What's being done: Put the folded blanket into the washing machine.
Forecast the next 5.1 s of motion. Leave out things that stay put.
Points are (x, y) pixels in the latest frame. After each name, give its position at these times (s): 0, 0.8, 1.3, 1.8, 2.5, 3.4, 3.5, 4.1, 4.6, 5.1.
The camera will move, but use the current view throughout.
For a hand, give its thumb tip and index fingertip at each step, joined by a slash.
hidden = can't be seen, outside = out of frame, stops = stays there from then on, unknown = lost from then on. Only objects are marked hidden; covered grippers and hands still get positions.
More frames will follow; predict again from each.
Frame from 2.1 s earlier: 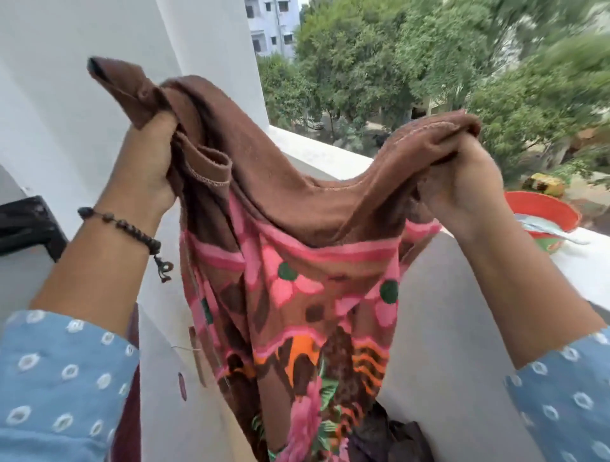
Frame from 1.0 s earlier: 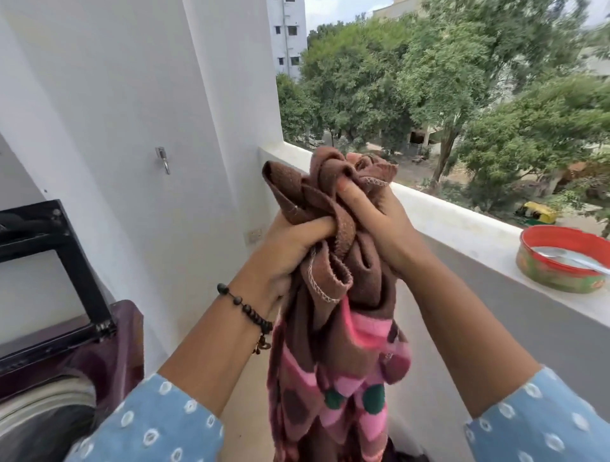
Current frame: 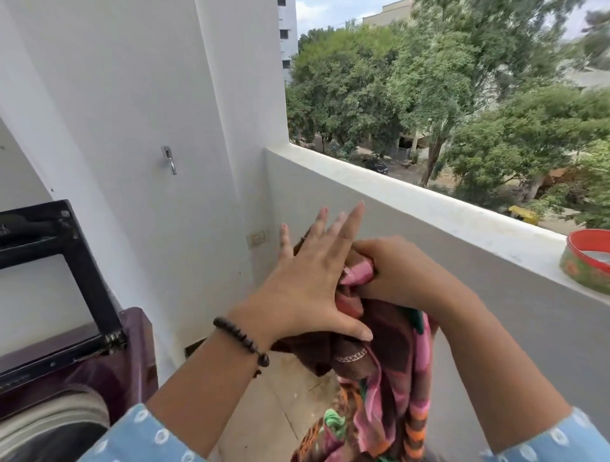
brown floral blanket: (372, 343) (353, 248) (354, 260) (335, 274) (412, 342) (403, 293) (400, 294) (474, 346) (438, 342) (418, 283)
left hand: (374, 331)/(362, 202) (280, 189)/(276, 180) unknown
right hand: (349, 288)/(337, 263) (413, 241)/(412, 212) (453, 222)/(452, 197) (344, 282)/(376, 234) (415, 283)/(386, 228) (465, 276)/(451, 257) (487, 275)/(433, 257) (456, 308)/(428, 266) (487, 312)/(455, 248) (459, 320)/(412, 311)

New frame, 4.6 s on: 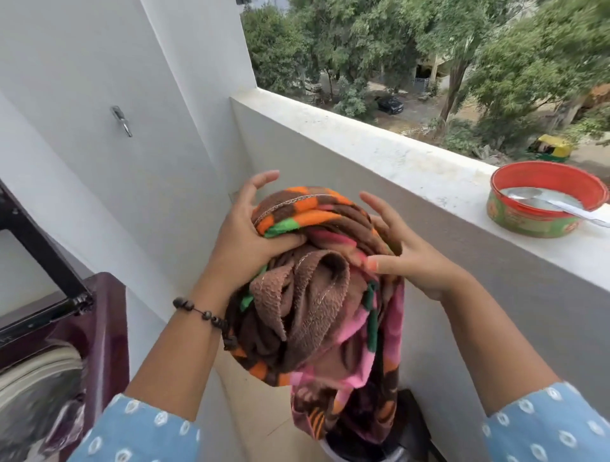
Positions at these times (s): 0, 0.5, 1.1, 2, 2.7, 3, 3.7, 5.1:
brown floral blanket: (319, 295) (312, 238) (330, 274) (304, 211) (289, 206) (294, 202) (323, 283) (107, 257)
left hand: (307, 240)/(281, 178) (266, 200)/(253, 185) (319, 290)/(260, 170) (232, 188)/(207, 140) (231, 191)/(210, 161) (243, 174)/(233, 163) (331, 285)/(294, 173) (34, 298)/(12, 281)
right hand: (359, 264)/(357, 197) (344, 273)/(325, 263) (323, 225)/(312, 201) (382, 188)/(384, 168) (342, 250)/(346, 189) (343, 251)/(330, 224) (327, 241)/(315, 183) (181, 238)/(177, 228)

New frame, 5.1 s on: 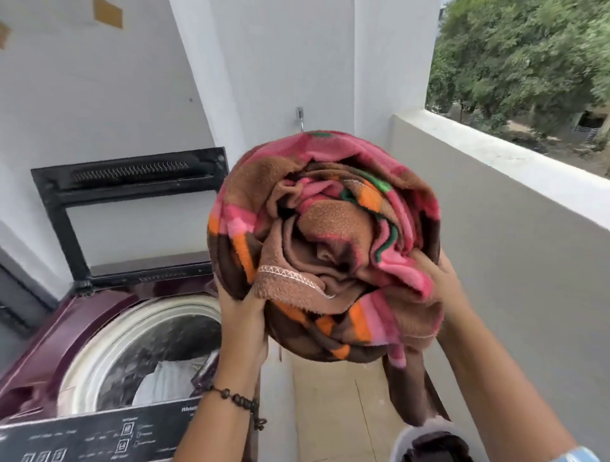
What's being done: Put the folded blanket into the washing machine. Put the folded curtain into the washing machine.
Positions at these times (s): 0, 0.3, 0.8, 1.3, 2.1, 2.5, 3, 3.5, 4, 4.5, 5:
brown floral blanket: (324, 248) (171, 229) (112, 300) (166, 372) (182, 380) (193, 373) (193, 373) hidden hidden hidden hidden
dark brown curtain: (437, 450) (437, 450) (437, 450) (437, 450) (437, 450) (437, 450) (437, 450) (437, 450) (437, 450) (437, 450) outside
left hand: (279, 267)/(246, 243) (99, 247)/(93, 235) (68, 319)/(32, 293) (132, 388)/(128, 376) (170, 355)/(159, 326) (191, 339)/(182, 306) (302, 343)/(292, 305) (435, 407)/(425, 362) outside/(462, 437) outside outside
right hand: (396, 252)/(398, 240) (243, 239)/(250, 223) (155, 301)/(169, 277) (194, 322)/(189, 308) (173, 342)/(170, 324) (190, 332)/(189, 309) (302, 336)/(310, 303) (435, 406)/(449, 368) outside outside outside

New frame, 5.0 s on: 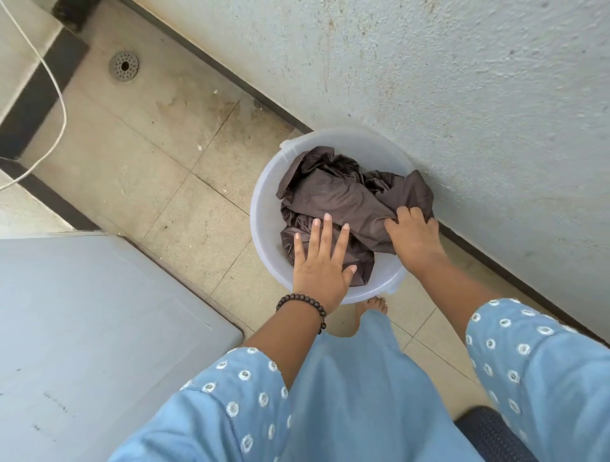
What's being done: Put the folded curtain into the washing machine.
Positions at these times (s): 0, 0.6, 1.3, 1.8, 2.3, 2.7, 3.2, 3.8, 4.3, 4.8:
dark brown curtain: (345, 205) (344, 202) (310, 219) (143, 364) hidden hidden outside hidden hidden hidden
left hand: (353, 261)/(343, 222) (335, 254)/(306, 184) unknown
right hand: (405, 239)/(390, 221) (396, 203)/(377, 190) unknown

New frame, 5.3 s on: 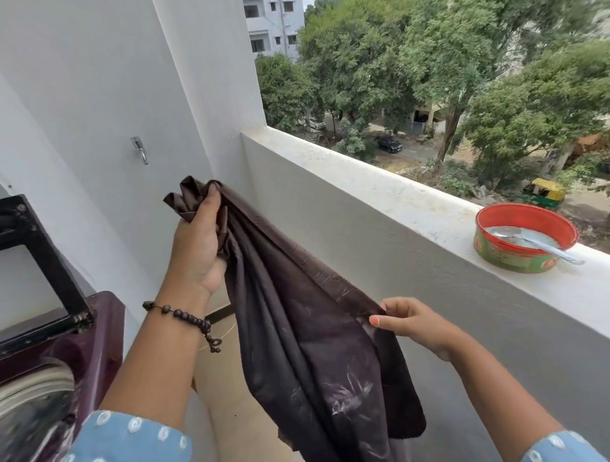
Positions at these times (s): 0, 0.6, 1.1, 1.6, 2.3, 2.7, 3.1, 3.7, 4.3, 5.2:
dark brown curtain: (310, 329) (330, 338) (324, 342) (337, 333) (323, 329) (326, 311) (351, 361) (321, 310) (312, 286) (351, 360)
left hand: (217, 186)/(226, 193) (339, 261)/(332, 239) (309, 228)/(302, 229) (250, 222)/(254, 221) (306, 233)/(302, 222) (304, 232)/(288, 229) (349, 316)/(323, 214) (305, 236)/(288, 188) (252, 208)/(240, 189) (342, 337)/(321, 232)
right hand: (368, 322)/(374, 329) (327, 228)/(307, 238) (321, 326)/(322, 297) (384, 247)/(381, 245) (312, 297)/(340, 217) (326, 293)/(329, 269) (326, 296)/(308, 274) (330, 338)/(333, 282) (331, 285)/(324, 260) (326, 312)/(302, 261)

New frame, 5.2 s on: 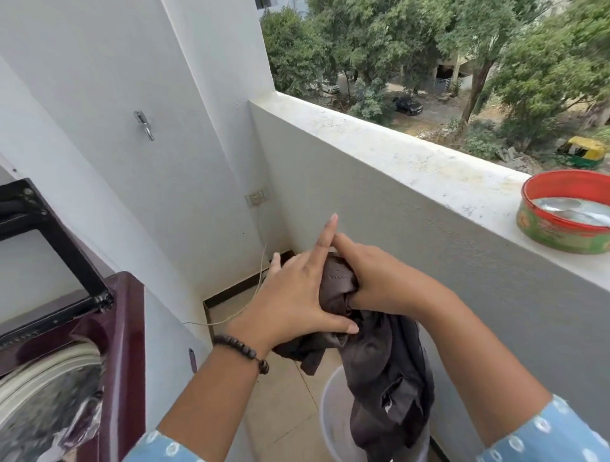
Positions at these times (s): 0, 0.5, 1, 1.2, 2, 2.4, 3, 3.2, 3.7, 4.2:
dark brown curtain: (372, 352) (321, 293) (296, 263) (272, 276) (263, 302) (290, 333) (263, 299) (264, 280) (278, 321) (293, 327)
left hand: (362, 327)/(336, 211) (285, 213)/(274, 170) (200, 193)/(182, 164) (227, 201)/(213, 165) (222, 240)/(219, 222) (252, 320)/(232, 204) (245, 228)/(211, 177) (235, 210)/(212, 191) (232, 318)/(215, 177) (293, 295)/(266, 186)
right hand: (343, 299)/(316, 244) (342, 321)/(345, 274) (358, 255)/(351, 237) (282, 308)/(295, 242) (265, 316)/(277, 254) (295, 298)/(279, 236) (268, 326)/(315, 248) (250, 319)/(283, 265) (278, 307)/(275, 235) (301, 309)/(304, 215)

